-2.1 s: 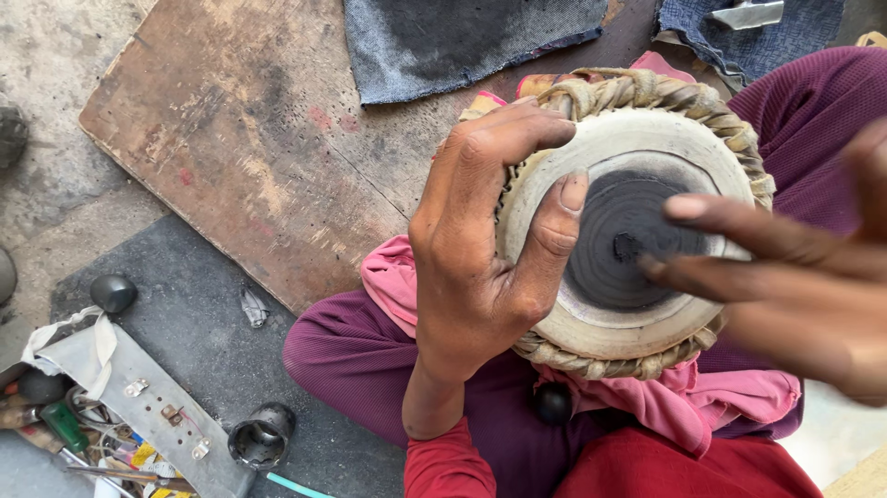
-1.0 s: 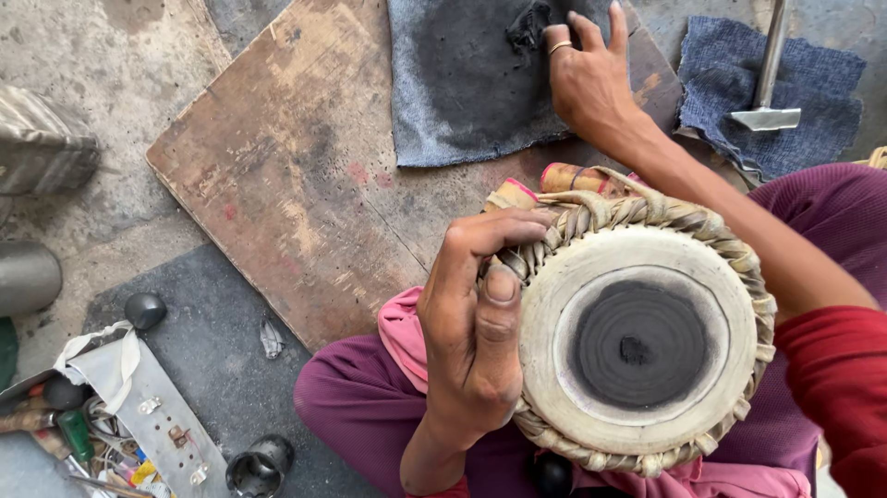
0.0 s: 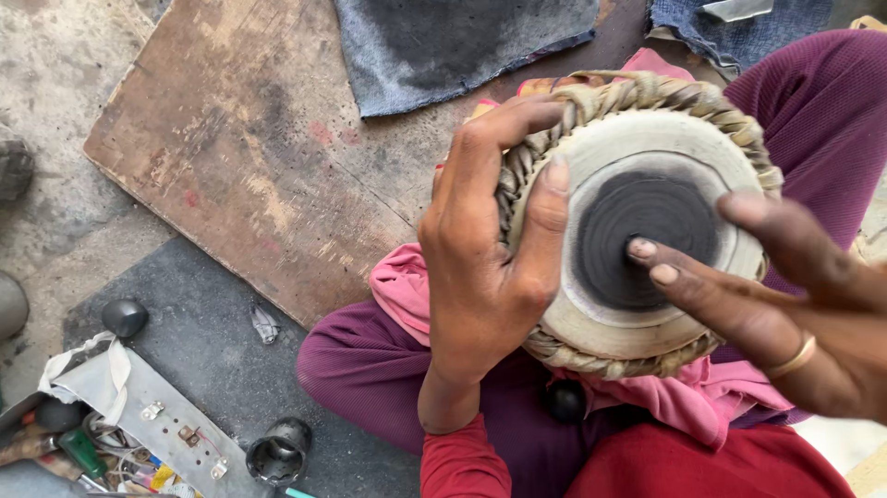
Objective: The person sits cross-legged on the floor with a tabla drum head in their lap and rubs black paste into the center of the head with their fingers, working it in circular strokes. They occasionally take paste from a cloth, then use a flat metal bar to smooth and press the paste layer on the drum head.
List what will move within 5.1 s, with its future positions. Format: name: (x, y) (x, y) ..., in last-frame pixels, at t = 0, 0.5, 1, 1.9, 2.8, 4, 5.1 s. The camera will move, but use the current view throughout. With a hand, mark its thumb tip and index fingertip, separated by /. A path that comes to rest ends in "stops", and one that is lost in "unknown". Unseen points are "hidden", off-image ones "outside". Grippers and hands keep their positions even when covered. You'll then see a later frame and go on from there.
left hand: (553, 163)/(542, 130) (547, 176)/(543, 136) (559, 200)/(538, 159) (558, 199)/(535, 158) (558, 204)/(532, 163) stops
right hand: (731, 277)/(699, 251) (716, 275)/(693, 229) (700, 271)/(661, 261) (690, 289)/(661, 251) (703, 280)/(670, 242) (703, 290)/(675, 262) (719, 292)/(698, 259)

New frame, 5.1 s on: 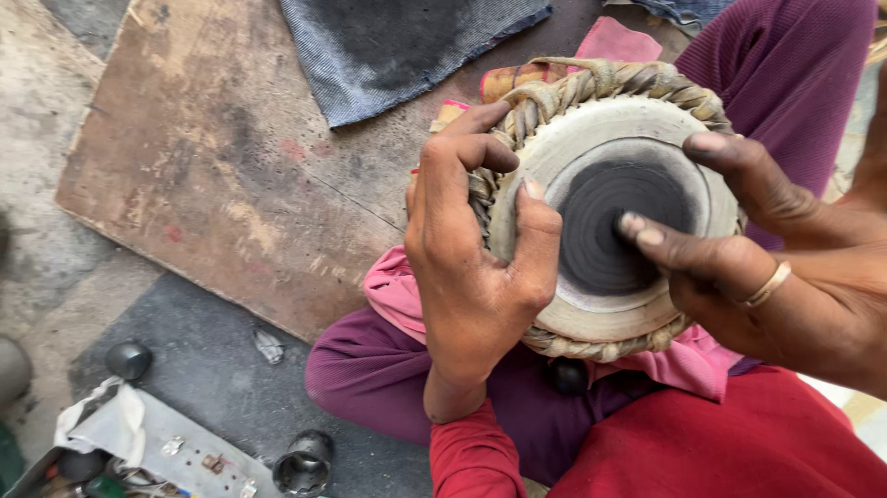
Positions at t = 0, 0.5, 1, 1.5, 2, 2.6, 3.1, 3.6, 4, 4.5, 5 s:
tabla drum with black center: (618, 219) (616, 213) (622, 215) (626, 214) (620, 194) (625, 201) (610, 186) (612, 199) stops
left hand: (531, 191)/(501, 166) (533, 191)/(507, 169) (533, 191)/(508, 167) (537, 192)/(507, 162) (469, 196)/(448, 175) (451, 183)/(388, 138) (462, 160)/(442, 136) (529, 176)/(471, 92) (544, 172)/(489, 102) (536, 177)/(474, 117) (536, 174)/(483, 157)
right hand: (682, 250)/(658, 225) (677, 283)/(644, 245) (680, 281)/(651, 257) (710, 248)/(686, 207) (774, 161)/(775, 131) (676, 238)/(648, 201) (698, 167)/(671, 125) (677, 238)/(651, 209) (684, 225)/(648, 209) (687, 224)/(649, 198) (694, 221)/(644, 205)

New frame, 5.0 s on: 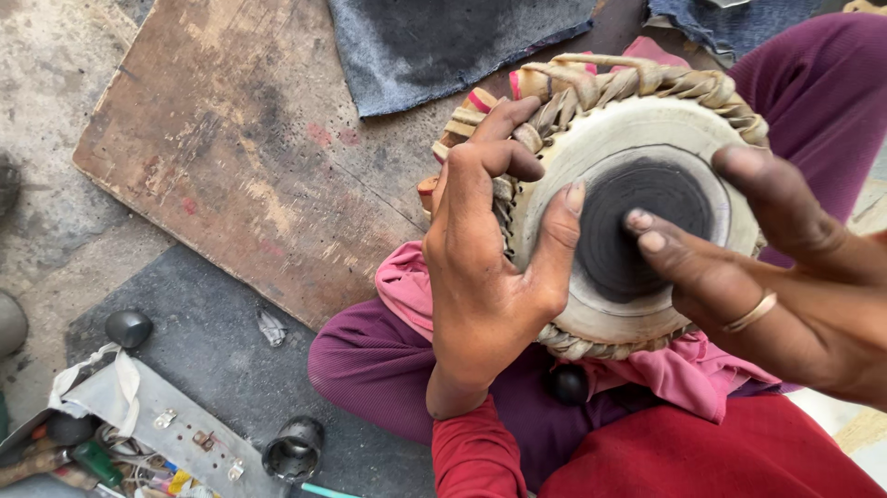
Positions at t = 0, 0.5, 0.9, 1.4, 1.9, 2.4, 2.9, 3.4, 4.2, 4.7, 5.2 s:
tabla drum with black center: (638, 220) (633, 222) (631, 220) (628, 217) (631, 218) (628, 216) (630, 214) (629, 213) (621, 208) (621, 216) (625, 215)
left hand: (570, 190)/(523, 170) (569, 189)/(520, 173) (569, 189)/(520, 173) (566, 184)/(522, 170) (563, 183)/(518, 173) (566, 183)/(519, 170) (561, 180)/(523, 173) (566, 188)/(527, 181) (553, 185)/(491, 121) (577, 179)/(534, 96) (578, 190)/(531, 106)
right hand: (708, 248)/(664, 229) (695, 279)/(664, 241) (696, 259)/(661, 231) (686, 288)/(650, 255) (686, 290)/(660, 262) (684, 267)/(667, 235) (692, 265)/(658, 229) (680, 287)/(647, 254) (732, 190)/(748, 126) (709, 238)/(689, 199) (716, 251)/(674, 245)

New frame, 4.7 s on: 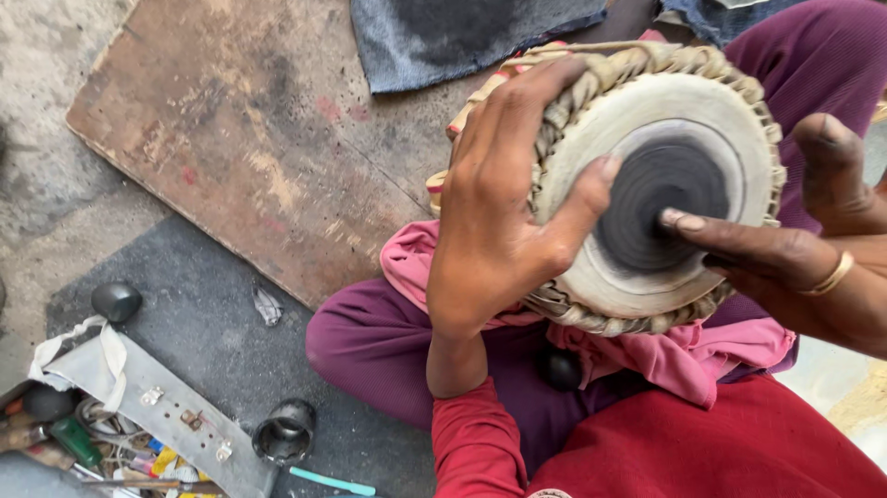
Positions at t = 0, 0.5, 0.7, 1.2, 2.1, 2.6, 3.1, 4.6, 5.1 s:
tabla drum with black center: (653, 196) (657, 195) (654, 194) (652, 191) (643, 193) (641, 193) (646, 191) (636, 184) (635, 187)
left hand: (608, 159)/(574, 71) (608, 171)/(570, 81) (609, 170)/(572, 80) (600, 173)/(563, 81) (587, 179)/(556, 90) (586, 183)/(551, 95) (598, 159)/(563, 77) (590, 160)/(553, 78) (587, 159)/(550, 75)
right hand: (715, 231)/(701, 191) (725, 243)/(688, 234) (732, 224)/(693, 211) outside outside outside (713, 215)/(681, 211) (704, 213)/(675, 185) (721, 224)/(673, 229)

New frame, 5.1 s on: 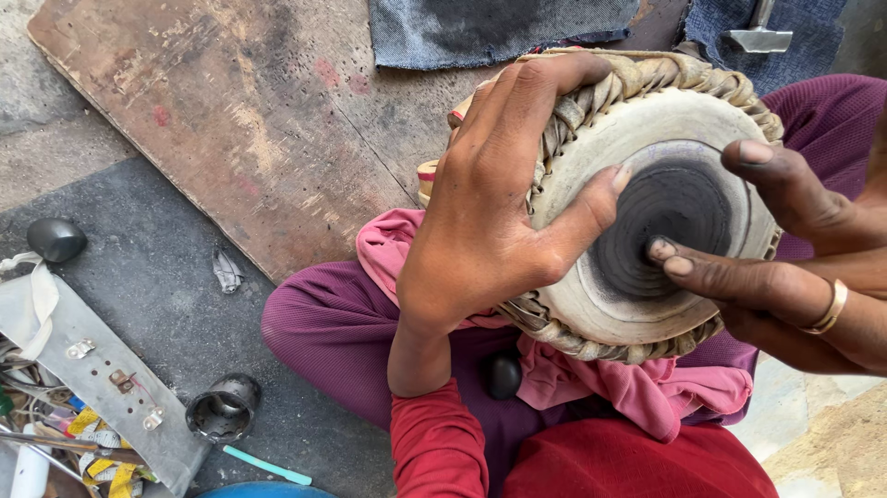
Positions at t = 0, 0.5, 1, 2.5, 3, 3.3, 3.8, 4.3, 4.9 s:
left hand: (607, 180)/(588, 84) (604, 179)/(582, 91) (611, 173)/(584, 81) (511, 185)/(477, 161) (595, 179)/(574, 68) (590, 161)/(571, 53) (599, 164)/(578, 56) (594, 164)/(573, 56) (592, 172)/(575, 62)
right hand: (723, 269)/(678, 268) (733, 245)/(691, 222) (713, 292)/(671, 262) (839, 176)/(850, 130) (692, 281)/(674, 213) (703, 276)/(661, 259) (701, 280)/(677, 251) (709, 249)/(677, 225) (692, 293)/(657, 259)

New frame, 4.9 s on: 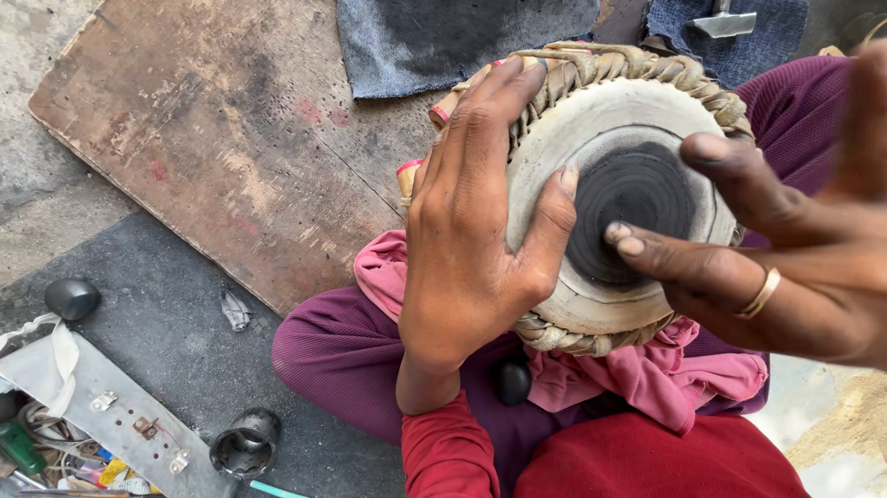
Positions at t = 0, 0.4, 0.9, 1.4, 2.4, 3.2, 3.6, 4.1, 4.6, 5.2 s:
left hand: (558, 178)/(526, 83) (561, 184)/(532, 95) (513, 153)/(447, 85) (530, 164)/(511, 72) (532, 161)/(510, 77) (537, 171)/(512, 78) (541, 169)/(515, 81) (522, 163)/(501, 80) (521, 151)/(503, 75) (527, 141)/(509, 75)
right hand: (676, 278)/(635, 250) (712, 271)/(674, 223) (743, 173)/(742, 112) (663, 246)/(652, 224) (673, 255)/(636, 226) (664, 246)/(635, 235) (689, 235)/(666, 202) (678, 333)/(687, 237) (650, 350)/(665, 241) (710, 243)/(695, 194)

